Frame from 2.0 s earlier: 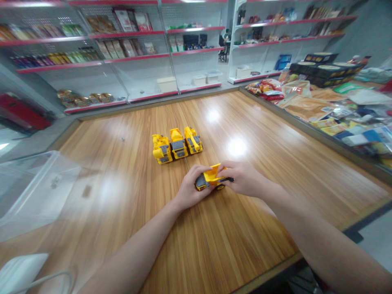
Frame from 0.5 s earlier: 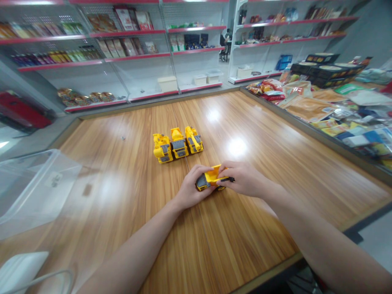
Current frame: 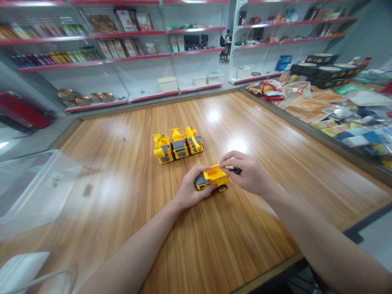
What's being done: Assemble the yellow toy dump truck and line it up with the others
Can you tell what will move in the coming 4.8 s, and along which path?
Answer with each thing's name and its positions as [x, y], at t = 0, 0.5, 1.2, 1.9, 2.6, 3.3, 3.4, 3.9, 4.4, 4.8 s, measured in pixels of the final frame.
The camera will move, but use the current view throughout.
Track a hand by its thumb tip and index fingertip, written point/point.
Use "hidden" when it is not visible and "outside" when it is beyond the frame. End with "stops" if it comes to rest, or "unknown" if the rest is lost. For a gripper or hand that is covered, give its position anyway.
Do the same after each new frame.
yellow toy dump truck: [211, 180] [207, 175] [208, 179] [206, 174] [207, 175] [206, 173] [206, 173] [208, 175] [210, 181] [211, 183]
small black screwdriver: [235, 170] [234, 168] [231, 167] [234, 160] [231, 159] [226, 162] [224, 160] [223, 162] [223, 164] [225, 164]
left hand: [214, 188]/[212, 170] [207, 176]/[204, 166] [208, 180]/[207, 170] [204, 173]/[202, 167] [205, 175]/[204, 168] [203, 171]/[202, 167] [201, 170]/[202, 167] [203, 172]/[206, 166] [205, 176]/[209, 171] [205, 176]/[210, 171]
right hand: [226, 170]/[220, 169] [223, 168]/[221, 167] [220, 170]/[219, 165] [229, 161]/[230, 160] [226, 161]/[225, 157] [227, 166]/[219, 155] [228, 166]/[219, 153] [228, 166]/[219, 157] [227, 167]/[219, 160] [227, 167]/[220, 160]

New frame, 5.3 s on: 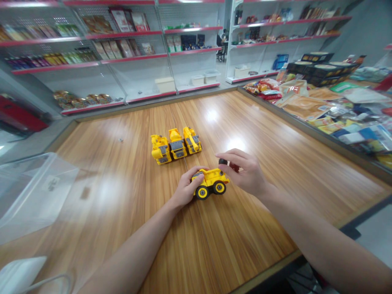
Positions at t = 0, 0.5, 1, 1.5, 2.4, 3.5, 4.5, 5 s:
right hand: [224, 166]/[217, 157] [227, 165]/[217, 156] [224, 167]/[216, 160] [224, 168]/[214, 157] [223, 169]/[214, 163] [224, 167]/[220, 161] [228, 168]/[219, 167] [225, 170]/[219, 166]

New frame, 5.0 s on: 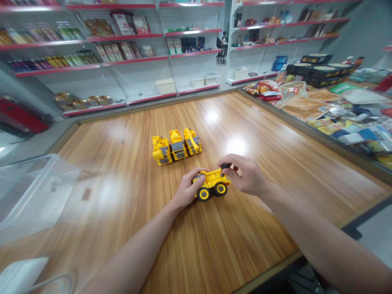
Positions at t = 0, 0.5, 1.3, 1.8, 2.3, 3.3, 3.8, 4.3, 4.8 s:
yellow toy dump truck: [210, 184] [211, 184] [210, 184] [210, 184] [210, 184] [210, 185] [210, 186] [211, 184] [202, 172]
left hand: [205, 178]/[209, 174] [205, 178]/[209, 174] [205, 178]/[209, 174] [205, 178]/[209, 174] [205, 178]/[210, 174] [205, 178]/[210, 174] [205, 179]/[210, 175] [205, 178]/[209, 175] [208, 179]/[195, 161]
right hand: [225, 171]/[219, 167] [226, 168]/[221, 164] [230, 170]/[220, 170] [233, 174]/[223, 178] [229, 174]/[220, 175] [226, 173]/[213, 166] [222, 176]/[218, 170] [224, 175]/[218, 170] [221, 173]/[213, 167]

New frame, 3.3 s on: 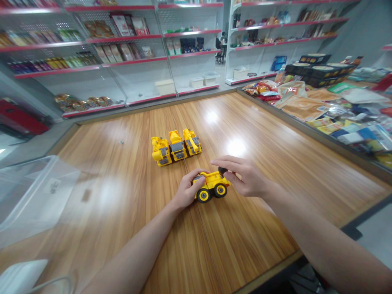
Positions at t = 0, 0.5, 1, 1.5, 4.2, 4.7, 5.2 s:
yellow toy dump truck: [210, 185] [210, 186] [210, 185] [202, 173] [204, 139] stops
left hand: [205, 179]/[209, 175] [205, 179]/[209, 175] [205, 179]/[208, 175] [208, 179]/[195, 162] [192, 172]/[193, 177] unknown

